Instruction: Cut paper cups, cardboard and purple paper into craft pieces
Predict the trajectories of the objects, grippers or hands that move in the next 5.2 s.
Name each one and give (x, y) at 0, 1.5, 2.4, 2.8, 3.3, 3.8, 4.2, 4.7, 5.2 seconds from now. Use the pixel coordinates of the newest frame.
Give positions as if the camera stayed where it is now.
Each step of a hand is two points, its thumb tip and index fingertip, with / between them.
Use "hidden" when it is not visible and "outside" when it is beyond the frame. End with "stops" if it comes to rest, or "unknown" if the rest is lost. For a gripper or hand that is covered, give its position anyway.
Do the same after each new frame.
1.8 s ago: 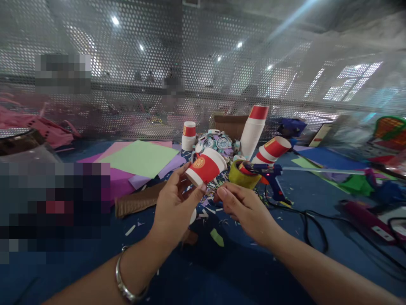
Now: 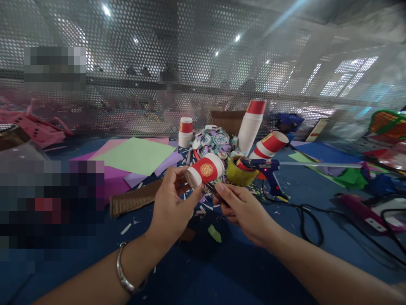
red and white paper cup: (206, 170) (215, 174) (216, 174) (218, 177) (218, 176) (221, 177) (223, 174) (227, 183) (214, 171)
small metal snips: (214, 191) (215, 195) hidden hidden hidden hidden (220, 197) (225, 187) (218, 195)
left hand: (203, 185)/(191, 172) (212, 193)/(202, 178) (214, 194)/(204, 178) (214, 200)/(208, 177) (216, 195)/(206, 182) (219, 200)/(204, 177) (216, 189)/(206, 181) (223, 207)/(216, 194) (207, 186)/(197, 170)
right hand: (214, 181)/(216, 202) (216, 183)/(218, 202) (219, 186)/(219, 206) (220, 189)/(222, 210) (221, 190)/(223, 213) (222, 191)/(224, 214) (223, 189)/(225, 212) (227, 188)/(233, 211) (220, 189)/(224, 211)

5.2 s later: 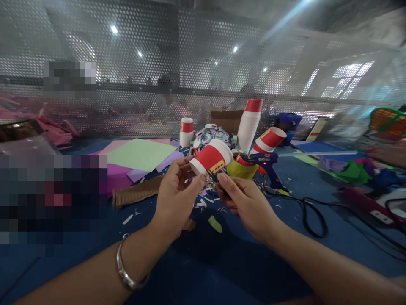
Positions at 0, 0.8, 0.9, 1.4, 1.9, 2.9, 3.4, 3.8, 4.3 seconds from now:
red and white paper cup: (212, 158) (217, 164) (217, 164) (218, 163) (216, 161) (218, 163) stops
left hand: (206, 172)/(197, 159) (213, 179)/(204, 172) (213, 179)/(204, 173) (214, 180)/(203, 172) (213, 179)/(199, 166) (215, 178)/(204, 169) (215, 180)/(204, 169) (213, 184)/(205, 168) (214, 182)/(208, 168)

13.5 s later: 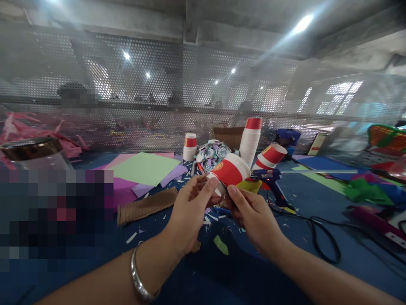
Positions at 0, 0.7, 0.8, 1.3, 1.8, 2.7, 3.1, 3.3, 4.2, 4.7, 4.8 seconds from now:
red and white paper cup: (229, 173) (226, 176) (226, 177) (230, 173) (228, 177) (229, 174) (228, 176) (229, 172) (203, 176) stops
left hand: (219, 177)/(215, 178) (218, 182)/(214, 182) (218, 183)/(214, 182) (224, 183)/(218, 181) (222, 186)/(217, 187) (224, 187)/(215, 182) (223, 189)/(215, 185) (229, 193)/(217, 184) (230, 196)/(216, 178) stops
right hand: (228, 185)/(231, 208) (226, 188)/(231, 211) (226, 188)/(231, 211) (230, 186)/(232, 209) (227, 187)/(231, 211) (227, 187)/(233, 210) (228, 188)/(233, 212) (228, 187)/(232, 209) (228, 192)/(233, 212) (230, 193)/(237, 213) (230, 193)/(239, 215)

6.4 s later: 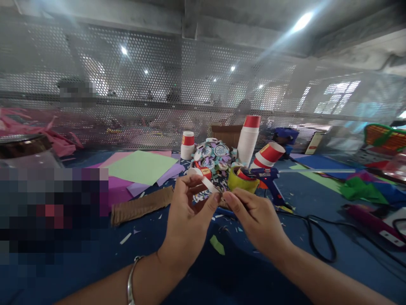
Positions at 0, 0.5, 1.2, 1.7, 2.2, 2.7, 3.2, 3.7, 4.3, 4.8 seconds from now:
white paper cup base: (210, 186) (210, 186) (210, 185) (212, 184) (214, 187) (200, 175) (193, 189) (203, 200) (205, 203) (205, 204)
small metal snips: (222, 197) (222, 197) (221, 194) (222, 193) (223, 195) (229, 182) (220, 193) (217, 208) (217, 210) (216, 211)
left hand: (220, 192)/(203, 181) (220, 191)/(203, 182) (214, 187)/(206, 180) (216, 188)/(207, 179) (220, 194)/(209, 183) (201, 173)/(197, 167) (195, 191)/(189, 176) (213, 208)/(197, 193) (215, 215)/(198, 201) (216, 215)/(199, 202)
right hand: (225, 195)/(238, 215) (224, 194)/(236, 215) (224, 195)/(236, 215) (225, 197)/(233, 213) (225, 198)/(234, 216) (230, 184)/(241, 204) (223, 190)/(232, 208) (214, 212)/(224, 224) (215, 217)/(224, 229) (215, 216)/(223, 231)

